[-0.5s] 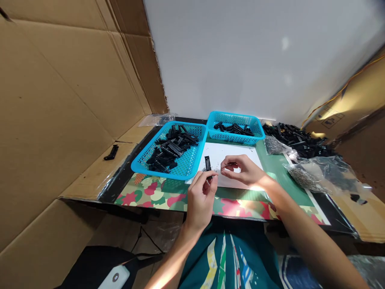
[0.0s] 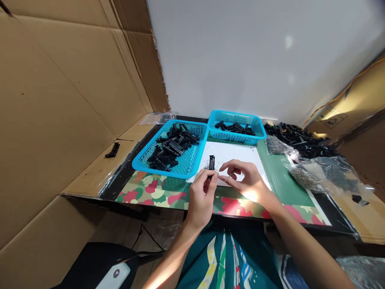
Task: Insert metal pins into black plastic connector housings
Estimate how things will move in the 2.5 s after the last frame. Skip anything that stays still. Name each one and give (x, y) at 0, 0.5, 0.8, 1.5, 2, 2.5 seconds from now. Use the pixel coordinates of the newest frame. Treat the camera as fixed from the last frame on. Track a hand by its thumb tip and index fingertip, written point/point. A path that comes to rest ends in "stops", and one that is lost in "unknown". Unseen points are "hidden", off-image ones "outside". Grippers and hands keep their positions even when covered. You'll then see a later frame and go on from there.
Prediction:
black plastic connector housing: (212, 165) (215, 168) (216, 168) (217, 168) (219, 171) (223, 174)
thin metal pin: (227, 174) (229, 182) (228, 185) (233, 187) (232, 192) (233, 197)
left hand: (216, 175)/(220, 178) (217, 175)/(220, 184) (217, 176)/(219, 186) (221, 178)/(223, 185) (217, 181)/(215, 168) (222, 185)/(219, 169)
right hand: (222, 176)/(220, 173) (225, 176)/(219, 179) (222, 179)/(220, 181) (225, 181)/(221, 183) (230, 182)/(226, 188) (230, 187)/(230, 194)

